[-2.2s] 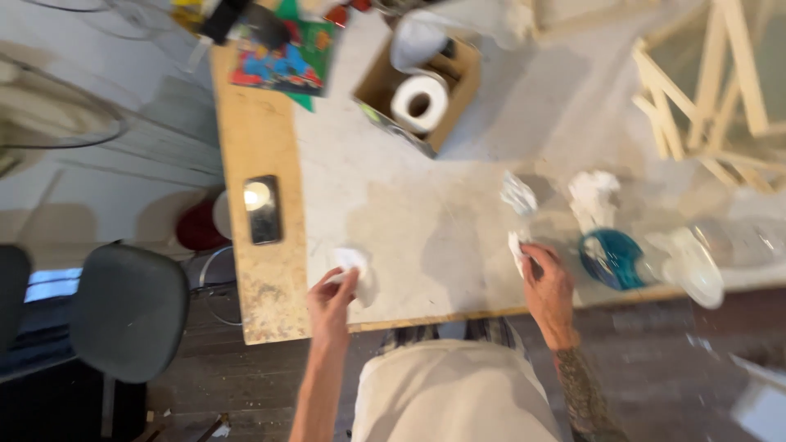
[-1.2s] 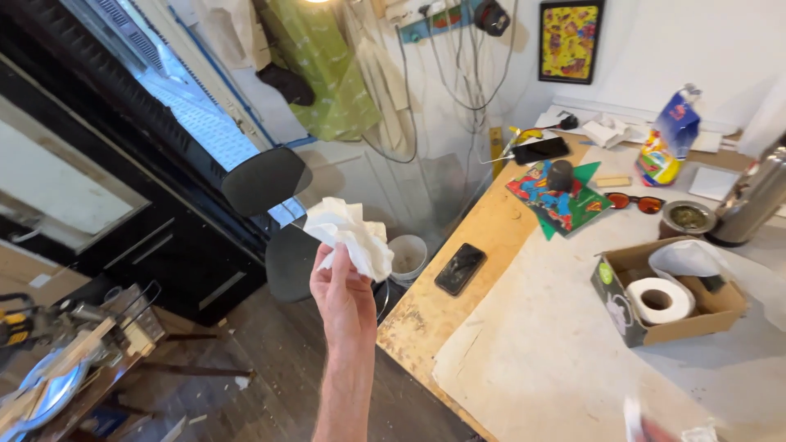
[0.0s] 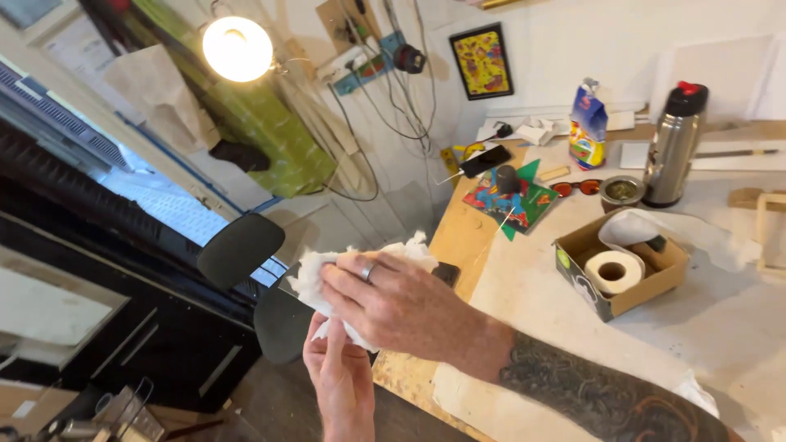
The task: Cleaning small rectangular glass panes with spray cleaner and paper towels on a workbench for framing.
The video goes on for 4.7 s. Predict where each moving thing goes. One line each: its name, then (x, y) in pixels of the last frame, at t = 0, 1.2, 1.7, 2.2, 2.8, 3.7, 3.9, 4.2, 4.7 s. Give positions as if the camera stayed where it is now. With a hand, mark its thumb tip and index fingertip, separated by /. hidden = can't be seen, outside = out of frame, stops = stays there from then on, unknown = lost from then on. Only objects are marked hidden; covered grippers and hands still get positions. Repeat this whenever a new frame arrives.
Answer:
clear rectangular glass pane: (362, 227) (391, 266) (585, 386) (566, 377) (547, 385) (540, 390) stops
crumpled white paper towel: (344, 329) (349, 315) (536, 367) (549, 371) (502, 355) (504, 375) stops
long folded white paper towel: (322, 273) (606, 269) outside outside stops
left hand: (338, 318)/(345, 309) (339, 326)/(339, 317) (521, 366)/(528, 366) (539, 380)/(550, 385) (504, 375)/(501, 372) (494, 379)/(501, 363) (488, 381)/(494, 367) (465, 359)/(489, 368) (458, 349)/(487, 368)
right hand: (368, 253)/(337, 238) (623, 301)/(616, 275) outside outside outside outside outside outside outside

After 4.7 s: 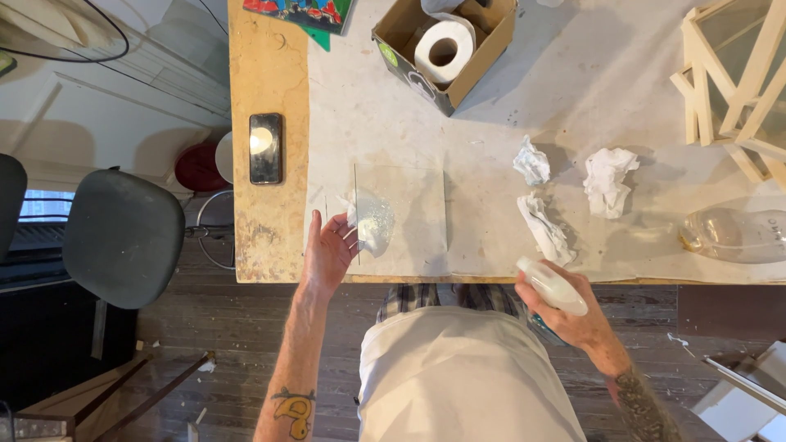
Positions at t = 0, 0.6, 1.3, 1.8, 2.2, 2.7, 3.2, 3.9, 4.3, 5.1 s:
clear rectangular glass pane: (400, 219) (398, 219) (393, 215) (396, 220) (395, 220) (390, 222) stops
crumpled white paper towel: (366, 219) (360, 216) (355, 214) (361, 219) (363, 220) (352, 209) (346, 229) stops
small damp paper towel wad: (531, 162) (531, 162) (531, 162) (523, 154) (439, 168) (294, 185) (411, 188) (393, 214) (439, 220) (326, 268)
blue glass cleaner spray bottle: (551, 292) (641, 317) (634, 247) stops
left hand: (310, 216)/(348, 220) (319, 205)/(349, 209) (321, 200)/(349, 208) (353, 219)/(355, 212) (349, 221)/(356, 212) (347, 224)/(355, 216) (337, 232)/(343, 221) stops
right hand: (510, 294)/(517, 299) (615, 311)/(609, 294) (591, 317)/(627, 320) (522, 168)/(520, 153) (439, 179)/(438, 165) (315, 206)/(306, 188) (409, 204)/(408, 191) (393, 233)/(393, 222) (438, 234)/(438, 225) (345, 284)/(341, 269)

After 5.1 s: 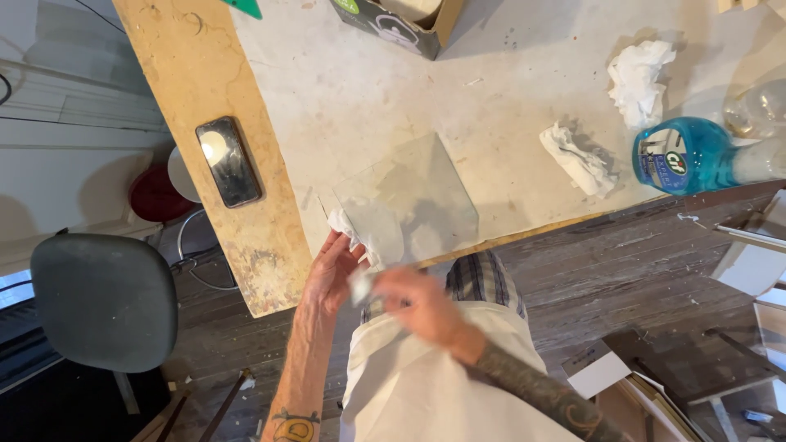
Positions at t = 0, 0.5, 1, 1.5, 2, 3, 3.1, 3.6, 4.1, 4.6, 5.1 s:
crumpled white paper towel: (362, 231) (347, 224) (365, 230) (366, 230) (364, 234) (314, 243) (359, 236) (362, 235) (349, 235) (350, 235) (341, 222)
long folded white paper towel: (576, 158) (576, 158) (576, 158) (576, 158) (456, 156) (285, 218) (370, 154) (390, 166) (350, 224) (392, 227) (381, 239)
small damp paper towel wad: (361, 286) (365, 232) (371, 161) (497, 103) (463, 79) stops
right hand: (386, 294)/(377, 281) (377, 237)/(371, 228) (377, 177)/(368, 160) (512, 119)/(524, 99) (467, 165)/(466, 147) (327, 228)/(314, 215) (384, 181)/(379, 165) (397, 193)/(395, 177) (373, 247)/(368, 237) (418, 248)/(409, 234) (401, 262)/(391, 251)

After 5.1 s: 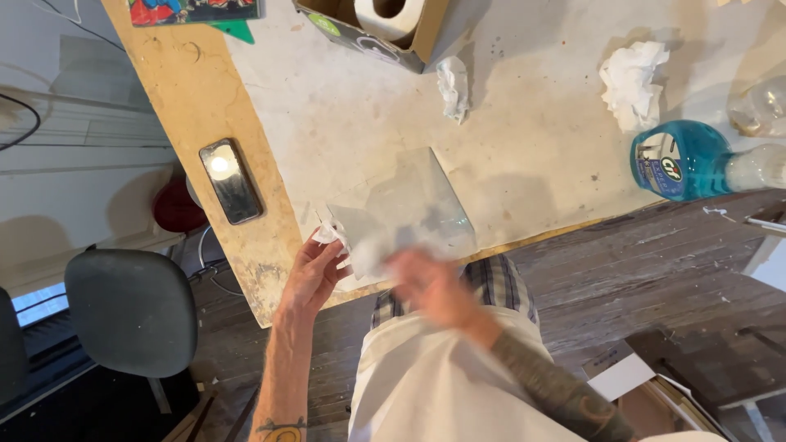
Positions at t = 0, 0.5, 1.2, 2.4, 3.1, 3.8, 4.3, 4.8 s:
clear rectangular glass pane: (402, 219) (402, 214) (404, 218) (404, 219) (414, 220) (410, 221) (414, 221) (417, 222)
crumpled white paper towel: (340, 236) (346, 234) (350, 239) (351, 238) (368, 251) (372, 250) (369, 262) (378, 266)
long folded white paper towel: (372, 255) (392, 251) (466, 212) (466, 237) (545, 186) (536, 122) (536, 134) (537, 139)
left hand: (341, 242)/(342, 225) (347, 242)/(346, 228) (353, 241)/(353, 229) (354, 246)/(348, 232) (373, 266)/(364, 240) (384, 260)/(372, 247) (363, 274)/(356, 244) (365, 260)/(372, 246)
right hand: (396, 275)/(385, 265) (412, 278)/(401, 264) (473, 234)/(461, 216) (485, 252)/(465, 235) (548, 190)/(544, 173) (543, 132)/(542, 110) (543, 130)/(539, 116) (538, 137)/(540, 128)

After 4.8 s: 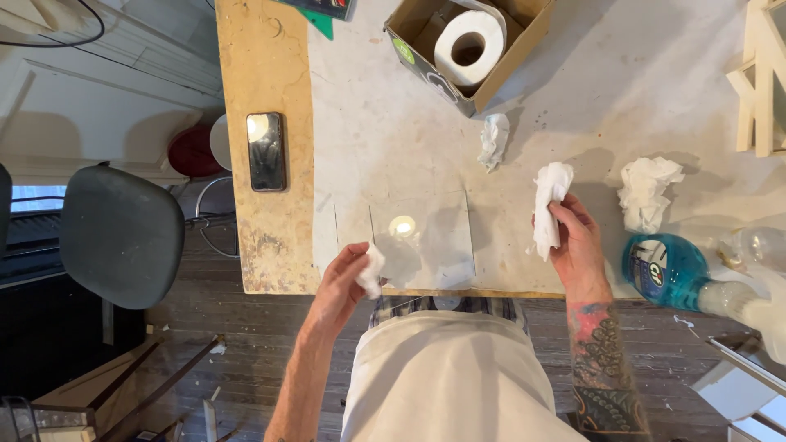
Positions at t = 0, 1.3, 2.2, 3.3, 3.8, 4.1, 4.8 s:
clear rectangular glass pane: (421, 242) outside outside outside outside outside outside
crumpled white paper towel: (373, 269) outside outside outside outside outside outside
long folded white paper towel: (549, 205) (457, 149) hidden outside outside outside outside
left hand: (364, 260)/(374, 250) outside outside outside outside outside outside
right hand: (550, 203)/(554, 196) (457, 151)/(463, 112) unknown

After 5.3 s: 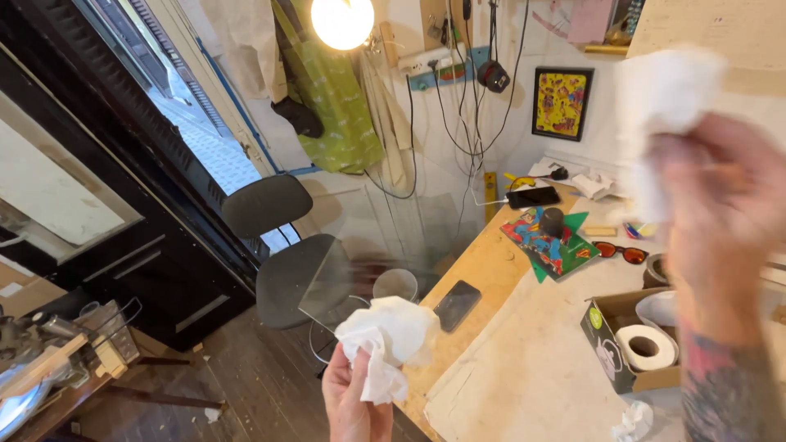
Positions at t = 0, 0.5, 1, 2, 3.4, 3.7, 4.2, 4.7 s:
clear rectangular glass pane: (393, 252) (384, 251) (375, 255) (440, 149) (413, 158) (409, 188) (418, 264) (430, 347)
crumpled white paper towel: (386, 341) (382, 334) (376, 329) (415, 238) (385, 239) (385, 245) (387, 330) (374, 384)
long folded white paper towel: (661, 117) (446, 231) (424, 245) (390, 94) (478, 154) (469, 182) (530, 263) (560, 352)
left hand: (366, 348)/(371, 324) (362, 342)/(363, 321) (354, 335)/(357, 313) (404, 256)/(392, 245) (366, 249)/(364, 225) (367, 252)/(365, 238) (371, 332)/(377, 314) (364, 385)/(367, 372)
right hand: (639, 150)/(643, 140) (488, 286)/(453, 263) (471, 260)/(483, 240) (450, 160)/(438, 164) (486, 217)/(485, 198) (509, 218)/(485, 197) (539, 269)/(540, 246) (567, 357)/(570, 345)

